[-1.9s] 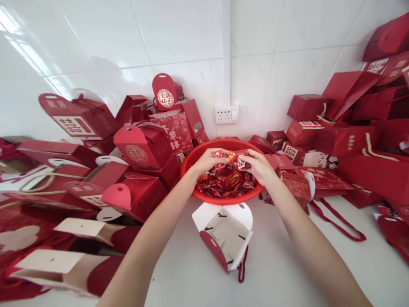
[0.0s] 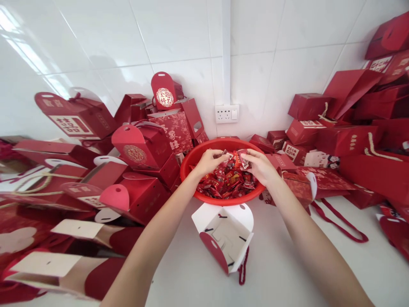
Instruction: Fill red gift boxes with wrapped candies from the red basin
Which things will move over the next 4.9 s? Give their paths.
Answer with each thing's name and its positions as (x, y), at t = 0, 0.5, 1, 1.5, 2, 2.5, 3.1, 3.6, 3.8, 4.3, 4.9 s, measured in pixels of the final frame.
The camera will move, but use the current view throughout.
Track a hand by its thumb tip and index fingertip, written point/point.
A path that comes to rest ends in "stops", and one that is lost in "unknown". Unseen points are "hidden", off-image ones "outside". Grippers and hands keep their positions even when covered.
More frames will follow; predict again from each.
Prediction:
handful of red wrapped candies: (243, 159) (239, 159) (244, 156) (245, 156) (252, 157) (248, 170) (246, 174) stops
red candy with black and white print: hidden hidden hidden (220, 164) (212, 158) (204, 164) (206, 168) stops
left hand: (232, 156)/(226, 163) (230, 164)/(237, 155) (219, 182)/(226, 181) (228, 168)/(229, 170) (220, 163)/(218, 150) (212, 166)/(212, 155) (215, 169)/(211, 157) (215, 169)/(212, 160) (215, 169)/(212, 161) (215, 170)/(212, 163) (214, 171)/(212, 158)
right hand: (238, 155)/(240, 154) (238, 155)/(240, 155) (243, 151)/(245, 152) (244, 150)/(246, 150) (247, 151)/(242, 147) (242, 167)/(237, 160) (242, 173)/(235, 162) (242, 174)/(235, 166) stops

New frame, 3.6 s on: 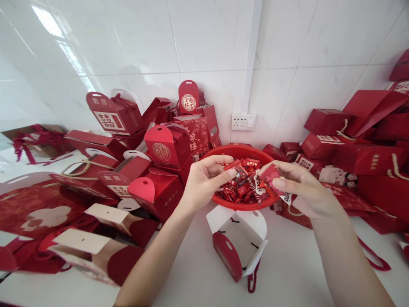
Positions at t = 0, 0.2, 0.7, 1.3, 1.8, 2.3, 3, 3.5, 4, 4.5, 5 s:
handful of red wrapped candies: (270, 180) (269, 180) (270, 181) (270, 181) (276, 174) (284, 172) (273, 181) (269, 181) (261, 195) (261, 190) (266, 184)
red candy with black and white print: (235, 171) (234, 171) (235, 171) (235, 169) (239, 169) (236, 173) (243, 174) (238, 181) (232, 213) (234, 240) (234, 240)
left hand: (239, 171)/(234, 164) (239, 172)/(234, 164) (239, 173)/(234, 166) (237, 174)/(234, 162) (230, 172)/(234, 177) (240, 179)/(231, 178) (246, 184)/(243, 161) (239, 183)/(242, 176) (235, 220)/(249, 224) (245, 192)/(250, 189) (246, 200)/(253, 200)
right hand: (267, 179)/(258, 171) (267, 180)/(258, 174) (268, 181)/(257, 175) (267, 179)/(258, 174) (273, 170)/(267, 164) (284, 169)/(278, 163) (270, 181)/(264, 176) (266, 181)/(261, 177) (257, 200)/(265, 201) (258, 194)/(259, 194) (260, 187)/(260, 186)

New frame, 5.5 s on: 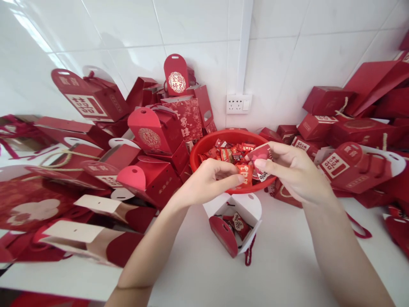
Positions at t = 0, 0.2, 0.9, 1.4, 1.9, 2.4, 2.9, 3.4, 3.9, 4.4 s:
red gift box with round gold emblem: (234, 224) (234, 224) (232, 228) (232, 226) (238, 238) (256, 260) (257, 264) (257, 265) (247, 253) (241, 249)
handful of red wrapped candies: (259, 161) (264, 169) (237, 229) (237, 229) (237, 229) hidden hidden hidden hidden hidden
left hand: (246, 181)/(237, 193) (240, 207)/(236, 214) (211, 235)/(226, 206) (208, 224)/(229, 195) (232, 225)/(224, 218) (232, 252)/(250, 217) (254, 277)/(253, 240) (255, 250)/(251, 213) (246, 228)/(243, 220) (236, 219)/(235, 215)
right hand: (253, 159)/(254, 161) (254, 161)/(253, 159) (232, 201)/(230, 204) (261, 204)/(269, 210) (255, 224)/(273, 231) (269, 221)/(266, 220) (264, 230)/(262, 228) (267, 233)/(258, 222) (267, 227)/(260, 214) (259, 237)/(258, 233)

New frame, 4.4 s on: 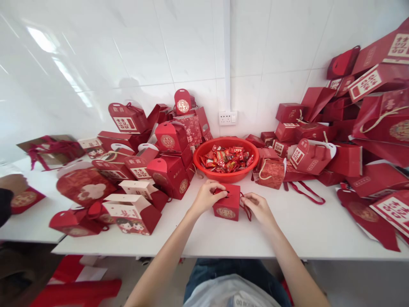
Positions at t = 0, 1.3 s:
red gift box with round gold emblem: (228, 203) (222, 194)
left hand: (226, 193)/(226, 191) (220, 178)/(227, 171)
right hand: (240, 197)/(242, 201) (232, 183)/(225, 184)

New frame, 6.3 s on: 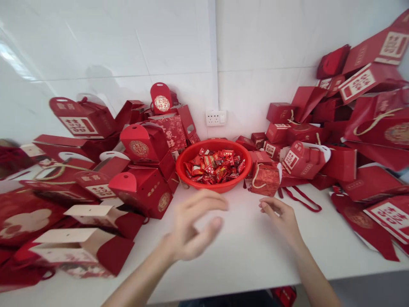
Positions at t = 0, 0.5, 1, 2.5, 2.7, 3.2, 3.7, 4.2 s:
red gift box with square double-happiness label: (305, 160) (304, 159) (313, 160) (208, 218) (208, 220) (209, 225) (213, 218) (213, 218)
left hand: (238, 228)/(247, 223) (272, 261)/(276, 260) (270, 257)/(277, 257) (185, 227)/(197, 204) (184, 232)/(195, 207) (183, 235)/(192, 208) (185, 199)/(189, 193) (215, 167)/(221, 162)
right hand: (261, 202)/(260, 203) (313, 161)/(311, 153) (328, 148)/(325, 148) (234, 214)/(228, 205) (233, 212)/(229, 203) (232, 209)/(230, 203) (247, 180)/(245, 179) (231, 147)/(232, 148)

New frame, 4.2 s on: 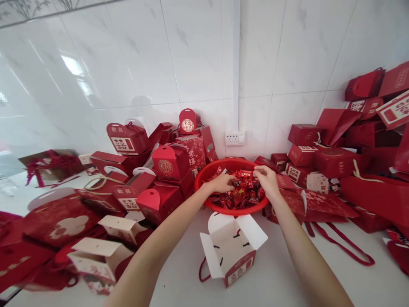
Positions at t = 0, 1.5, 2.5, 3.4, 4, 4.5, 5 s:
left hand: (233, 188)/(240, 182) (238, 182)/(246, 181) (233, 198)/(239, 198) (237, 204)/(244, 202) (242, 210)/(245, 203) (241, 180)/(242, 176) (242, 165)/(237, 171)

